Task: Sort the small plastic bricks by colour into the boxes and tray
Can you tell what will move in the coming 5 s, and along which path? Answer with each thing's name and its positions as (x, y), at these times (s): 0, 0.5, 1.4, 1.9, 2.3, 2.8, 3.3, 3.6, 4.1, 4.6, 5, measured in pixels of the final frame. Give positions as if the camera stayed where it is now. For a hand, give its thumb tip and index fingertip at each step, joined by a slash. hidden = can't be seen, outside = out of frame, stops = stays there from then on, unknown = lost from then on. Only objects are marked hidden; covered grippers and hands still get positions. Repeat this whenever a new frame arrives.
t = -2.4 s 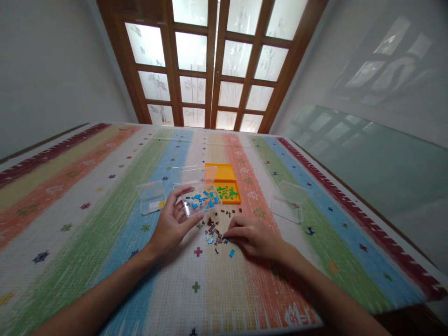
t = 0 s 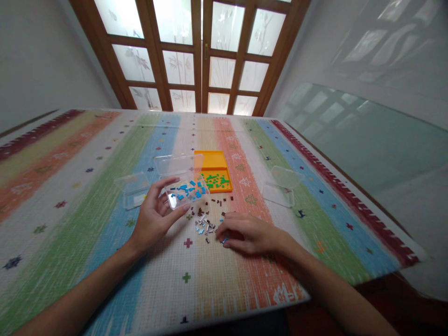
clear plastic box of blue bricks: (187, 190) (187, 190) (187, 191) (189, 193) (199, 205) (197, 207) (198, 209) (197, 209) (196, 201) (192, 197) (193, 197)
small blue brick: (225, 241) (219, 228) (221, 226) (220, 213) (197, 201) (190, 206) (197, 212) hidden hidden hidden hidden
left hand: (189, 204)/(177, 182) (189, 205)/(177, 182) (190, 206)/(179, 183) (193, 210)/(183, 186) (202, 222)/(194, 194) (204, 226)/(197, 198) (205, 228)/(198, 199) (205, 227)/(198, 198) (197, 215)/(186, 190) (194, 211)/(182, 187) (195, 211)/(183, 187)
right hand: (225, 243)/(218, 240) (225, 229)/(220, 231) (223, 228)/(221, 233) (222, 218)/(220, 221) (200, 208)/(200, 211) (195, 211)/(194, 214) (197, 213)/(194, 216) (201, 212)/(196, 214) (218, 211)/(217, 213) (224, 230)/(219, 235) (219, 224)/(217, 226)

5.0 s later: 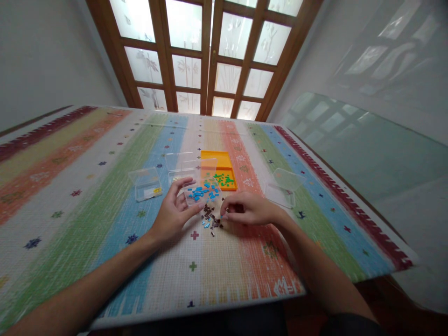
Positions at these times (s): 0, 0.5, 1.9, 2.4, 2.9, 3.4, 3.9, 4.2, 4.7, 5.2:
clear plastic box of blue bricks: (202, 191) (211, 203) (210, 203) (211, 203) (212, 205) (210, 199) (202, 191) (200, 189) stops
left hand: (204, 204)/(193, 183) (213, 218)/(205, 192) (213, 220)/(206, 192) (213, 220)/(207, 193) (214, 221)/(209, 194) (211, 215)/(203, 190) (204, 205)/(193, 183) (202, 202)/(191, 181) (202, 198)/(190, 177) (199, 200)/(188, 178)
right hand: (225, 218)/(223, 220) (220, 201)/(218, 203) (216, 206)/(209, 205) (211, 207)/(210, 209) (215, 208)/(214, 209) (209, 216)/(209, 214) (217, 226)/(217, 229) (215, 224)/(213, 227) stops

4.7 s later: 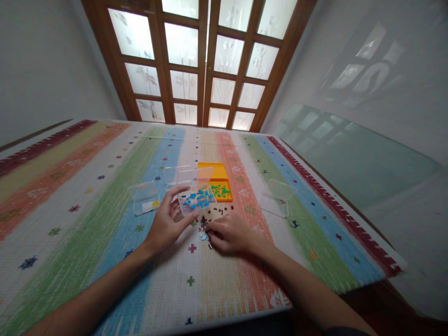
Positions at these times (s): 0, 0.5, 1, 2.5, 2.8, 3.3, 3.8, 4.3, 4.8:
clear plastic box of blue bricks: (197, 199) (195, 199) (194, 203) (203, 214) (202, 212) (190, 201) stops
left hand: (199, 211)/(188, 190) (197, 212)/(186, 191) (196, 216)/(186, 194) (205, 230)/(199, 203) (204, 227)/(197, 202) (194, 211)/(184, 192) stops
right hand: (212, 235)/(210, 236) (212, 236)/(208, 239) (210, 239)/(207, 241) (218, 211)/(212, 211) (221, 210)/(212, 206) (209, 242)/(210, 245) (207, 242)/(206, 244) (206, 243)/(203, 247) (205, 244)/(200, 246)

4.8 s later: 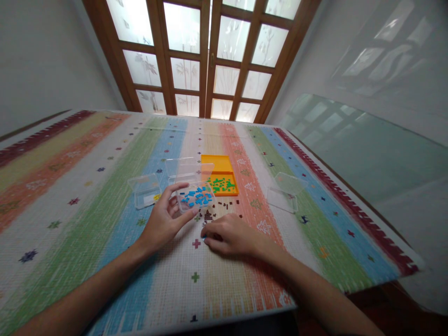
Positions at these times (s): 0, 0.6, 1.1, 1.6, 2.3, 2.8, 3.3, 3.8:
clear plastic box of blue bricks: (195, 197) (196, 197) (197, 198) (206, 212) (198, 199) (198, 200) (199, 200) (205, 207)
tiny light blue brick: (203, 236) (205, 236) (206, 236) (211, 216) hidden hidden hidden hidden
tiny light blue brick: hidden hidden hidden hidden (205, 229) (204, 229) (204, 227) (216, 202)
left hand: (199, 209)/(188, 186) (200, 210)/(189, 188) (200, 212)/(191, 189) (210, 226)/(205, 201) (202, 212)/(191, 190) (202, 212)/(191, 189) (203, 213)/(192, 190) (206, 221)/(198, 194)
right hand: (209, 241)/(204, 242) (208, 241)/(206, 239) (209, 238)/(208, 235) (214, 220)/(211, 217) (213, 233)/(214, 235) (207, 232)/(208, 231) (207, 231)/(208, 232) (221, 204)/(217, 204)

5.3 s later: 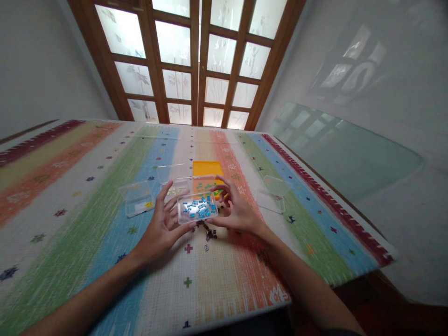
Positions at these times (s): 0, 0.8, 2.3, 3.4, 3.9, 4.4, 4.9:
clear plastic box of blue bricks: (197, 207) (197, 205) (244, 193) stops
empty clear hinged plastic box: (272, 198) (272, 198) (271, 192) (270, 193) (263, 195) (212, 202) (201, 209)
left hand: (194, 222)/(172, 181) (196, 222)/(174, 183) (194, 220)/(187, 196) (192, 221)/(192, 199) (191, 224)/(196, 205) (199, 233)/(199, 206) (196, 225)/(191, 195)
right hand: (206, 222)/(214, 178) (209, 219)/(202, 223) (261, 208)/(264, 206) (266, 207)/(263, 206) (276, 199)/(271, 199) (210, 221)/(204, 220) (210, 224)/(199, 223)

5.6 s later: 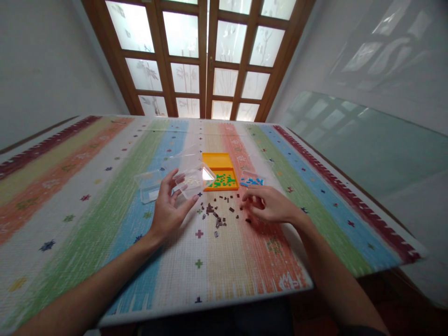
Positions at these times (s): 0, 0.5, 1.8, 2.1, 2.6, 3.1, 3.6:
empty clear hinged plastic box: (192, 182) (194, 183) (212, 198) stops
small dark brown brick: (248, 221) (247, 219) (222, 190) (211, 195) (215, 194) stops
left hand: (197, 197)/(179, 170) (198, 198)/(182, 170) (208, 212)/(202, 182) (209, 213)/(203, 183) (207, 212)/(201, 183) stops
right hand: (252, 208)/(245, 205) (250, 223)/(253, 222) (223, 191)/(226, 194) (213, 197)/(214, 197) (218, 196)/(214, 197) stops

